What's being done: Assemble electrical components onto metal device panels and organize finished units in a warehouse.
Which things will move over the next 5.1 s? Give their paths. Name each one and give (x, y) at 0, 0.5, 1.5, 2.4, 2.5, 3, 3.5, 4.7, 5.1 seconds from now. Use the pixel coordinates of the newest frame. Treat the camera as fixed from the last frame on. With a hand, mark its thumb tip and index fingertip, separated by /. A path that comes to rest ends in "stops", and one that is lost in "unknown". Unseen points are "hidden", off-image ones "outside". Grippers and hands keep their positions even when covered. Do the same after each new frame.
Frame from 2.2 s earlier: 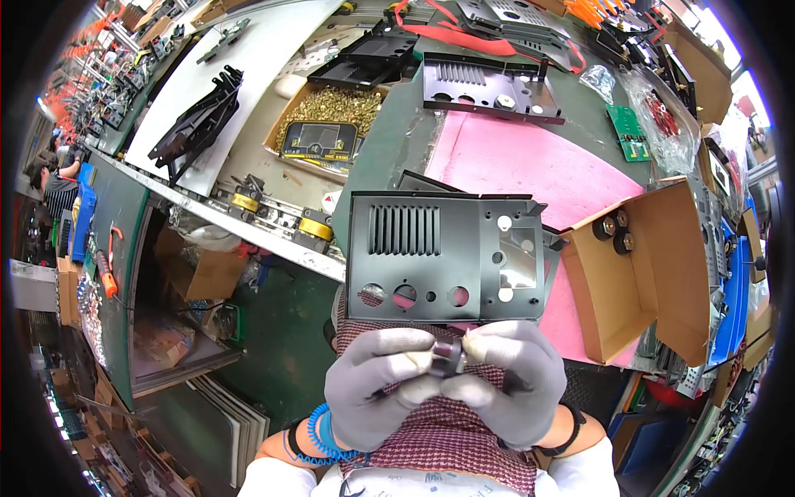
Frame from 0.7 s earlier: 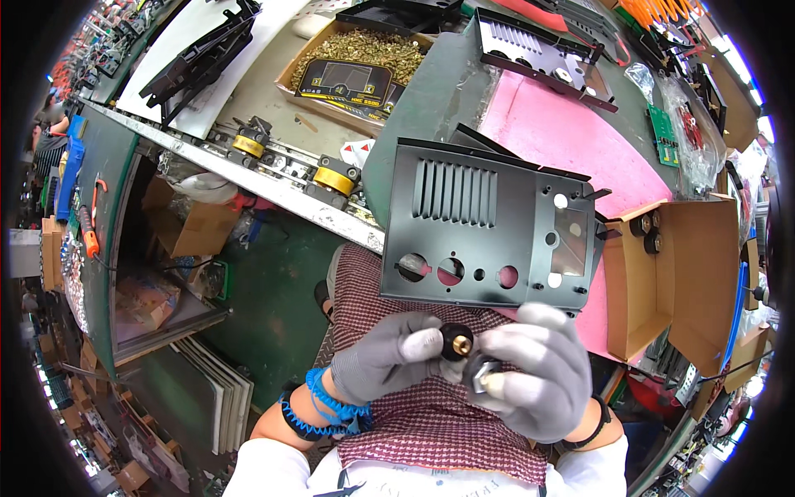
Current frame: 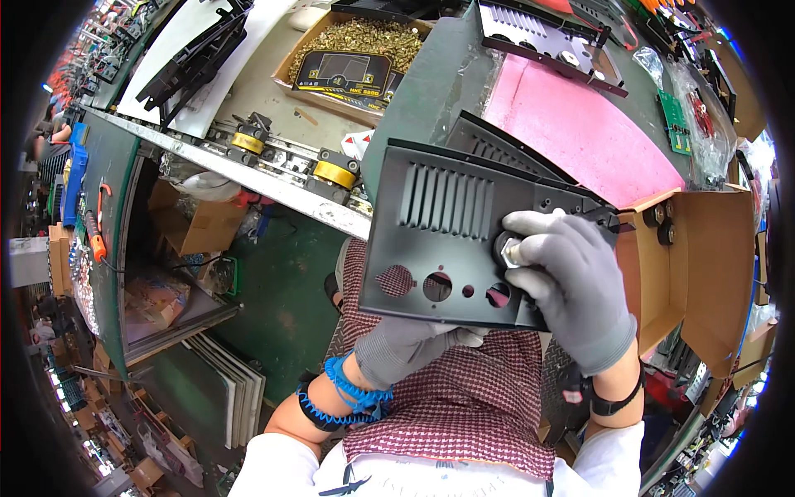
black vented metal panel: (478, 239) (463, 278) (490, 234) (502, 193) (504, 191) (505, 195) (505, 204) (502, 201) (503, 195)
black socket with brass core: (497, 298) (484, 335) hidden hidden hidden hidden hidden hidden hidden
silver hex nut with black collar: (508, 250) (494, 288) (505, 313) hidden hidden hidden hidden hidden hidden
left hand: (454, 322)/(479, 307) (448, 342)/(474, 294) (481, 291)/(496, 302) (507, 229)/(528, 265) (508, 229)/(528, 265) (509, 233)/(531, 263) (504, 238)/(527, 273) (506, 241)/(527, 271) (507, 237)/(529, 262)
right hand: (520, 275)/(523, 255) (505, 313)/(506, 291) (526, 332)/(520, 313) (529, 301)/(528, 283) (532, 296)/(529, 276) (527, 302)/(532, 289) (523, 309)/(524, 295) (528, 312)/(523, 290) (543, 291)/(534, 268)

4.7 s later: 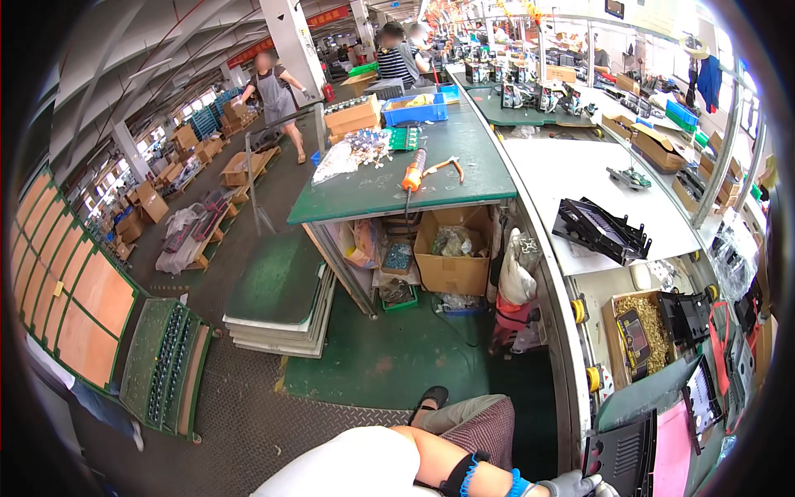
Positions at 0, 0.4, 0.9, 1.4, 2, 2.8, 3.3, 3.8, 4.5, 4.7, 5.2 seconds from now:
black vented metal panel: (617, 457) (619, 456) (620, 450) (623, 447) (617, 459) (609, 471) (605, 483) (601, 483) (613, 469) (603, 439) (471, 435)
black socket with brass core: hidden hidden hidden hidden hidden hidden outside outside (587, 480) (578, 466) (474, 469)
silver hex nut with black collar: hidden hidden hidden hidden hidden outside outside outside (587, 480) (578, 466) (474, 469)
left hand: (594, 477)/outside (597, 476)/(587, 496) (598, 474)/(589, 495) (600, 476)/(593, 493) (596, 476)/(586, 492) (580, 484)/(580, 493) (580, 485)/outside (575, 482)/(571, 494) (589, 460)/(576, 477) (569, 445)/(567, 462) (439, 457)/(454, 465)
right hand: outside/(599, 492) outside/(609, 488) outside/(603, 485) (592, 495)/(605, 487) (591, 496)/(601, 492) outside outside outside outside outside outside/(496, 479)

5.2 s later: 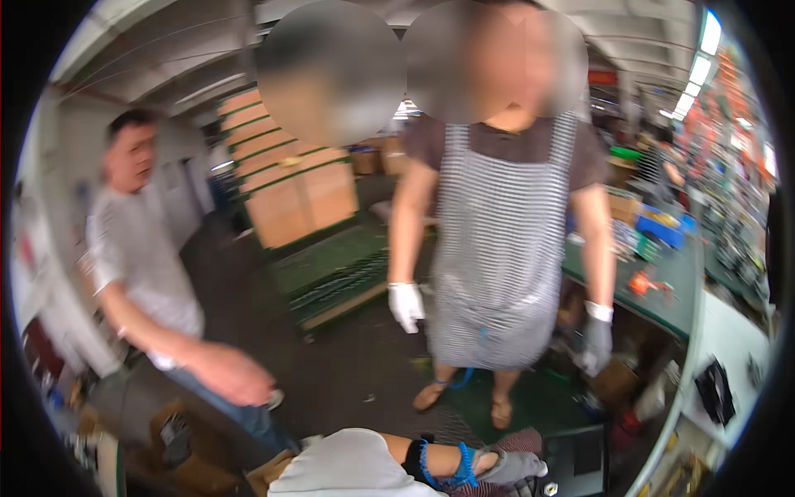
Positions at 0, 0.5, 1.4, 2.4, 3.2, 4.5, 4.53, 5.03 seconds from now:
black vented metal panel: (573, 463) (483, 404) (500, 425) (507, 418) (498, 412) (521, 421) (523, 421) (586, 407)
black socket with brass core: (550, 490) (484, 430) (492, 445) hidden hidden (512, 438) (512, 439) (556, 414)
silver hex nut with black collar: (550, 490) (484, 430) (492, 445) hidden hidden (512, 438) (512, 439) (556, 414)
left hand: (543, 466)/(541, 480) (458, 431)/(462, 433) (469, 433)/(476, 443) (479, 433)/(483, 442) (474, 433)/(472, 441) (492, 422)/(499, 432) (493, 421)/(501, 431) (563, 394)/(567, 409)
right hand: outside (533, 470)/(537, 466) (518, 484)/(522, 482) (520, 485)/(528, 481) (519, 482)/(524, 479) (509, 489)/(514, 483) (507, 488)/(511, 483) (538, 452)/(533, 447)

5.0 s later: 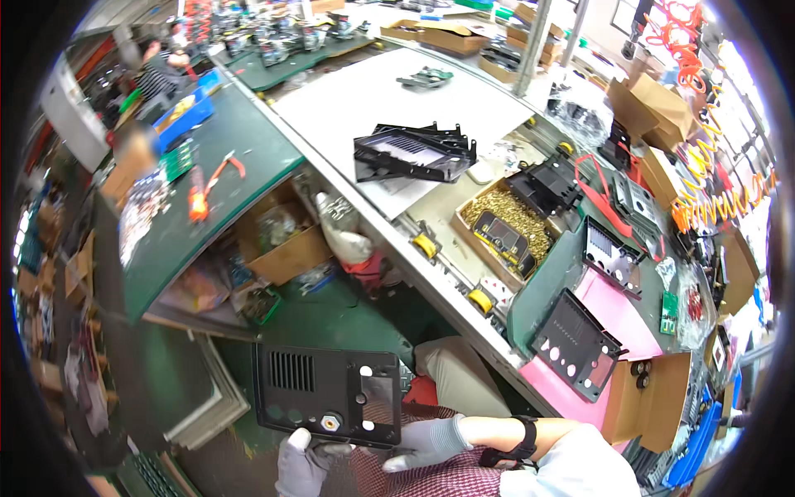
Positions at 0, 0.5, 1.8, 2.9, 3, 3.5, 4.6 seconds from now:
black vented metal panel: (329, 395) (458, 273) (422, 158) stops
black socket with brass core: (330, 422) (442, 330) (415, 177) hidden hidden hidden hidden
silver hex nut with black collar: (330, 422) (442, 330) (415, 177) hidden hidden hidden hidden
small stack of black vented panels: (612, 257) (612, 257) (611, 281) (417, 405) (400, 419) (254, 459) (252, 495)
left hand: (306, 433)/(328, 423) (412, 311)/(431, 310) (299, 230)/(317, 240) (426, 110)/(403, 132) (430, 117)/(405, 141) (460, 334)/(411, 363) (363, 483)/(348, 477)
right hand: (387, 468)/(373, 455) (481, 330)/(451, 320) (620, 299)/(609, 309) (400, 419)/(416, 413) (386, 430)/(400, 425) (251, 457)/(258, 457) (253, 489)/(255, 484)

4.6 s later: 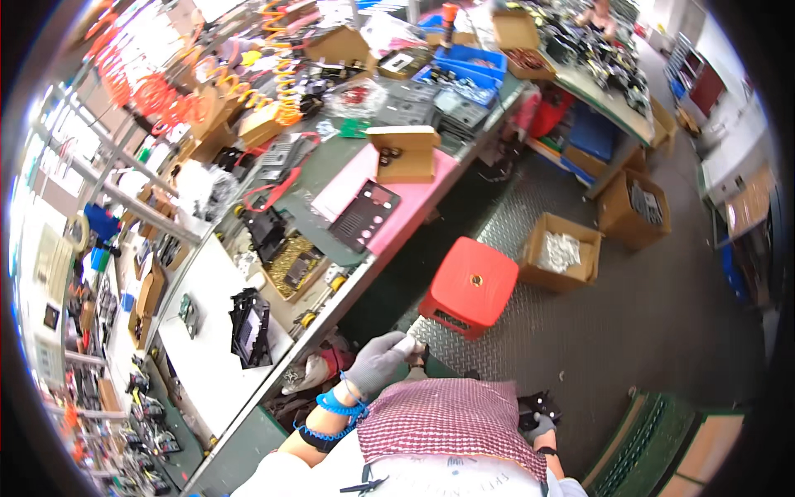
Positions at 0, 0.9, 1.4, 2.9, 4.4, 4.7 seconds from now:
small stack of black vented panels: (537, 413) (342, 206) (334, 182) hidden hidden hidden
left hand: (412, 341)/(420, 348) (273, 357)/(286, 353) (249, 319)/(263, 317) (584, 405)/(575, 409) (665, 285)/(660, 289) (669, 273)/(664, 277)
right hand: (533, 414)/(529, 414) (353, 203)/(353, 204) (343, 219)/(353, 206) (528, 478)/(526, 477) (652, 417)/(645, 418) (694, 396)/(693, 400)

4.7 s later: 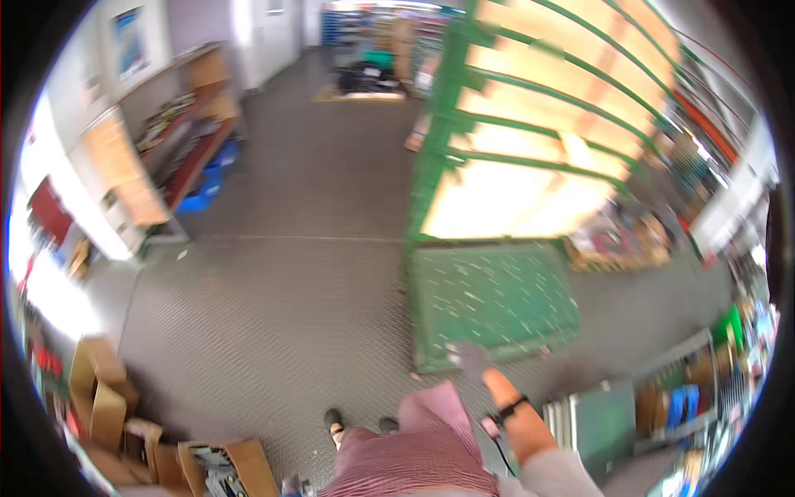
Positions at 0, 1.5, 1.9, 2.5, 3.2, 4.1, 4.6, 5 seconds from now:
left hand: (293, 465)/(303, 471) (542, 333)/(537, 349) (620, 294)/(616, 307) (645, 262)/(645, 273) (689, 249)/(688, 254) (681, 245)/(679, 248) (679, 245)/(677, 249) (663, 251)/(659, 254)
right hand: (448, 360)/(447, 346) (560, 493)/(560, 492) (584, 483)/(581, 483) (636, 370)/(634, 371) (652, 360)/(649, 364) (694, 305)/(693, 305) (693, 295)/(692, 297) (671, 242)/(669, 241)

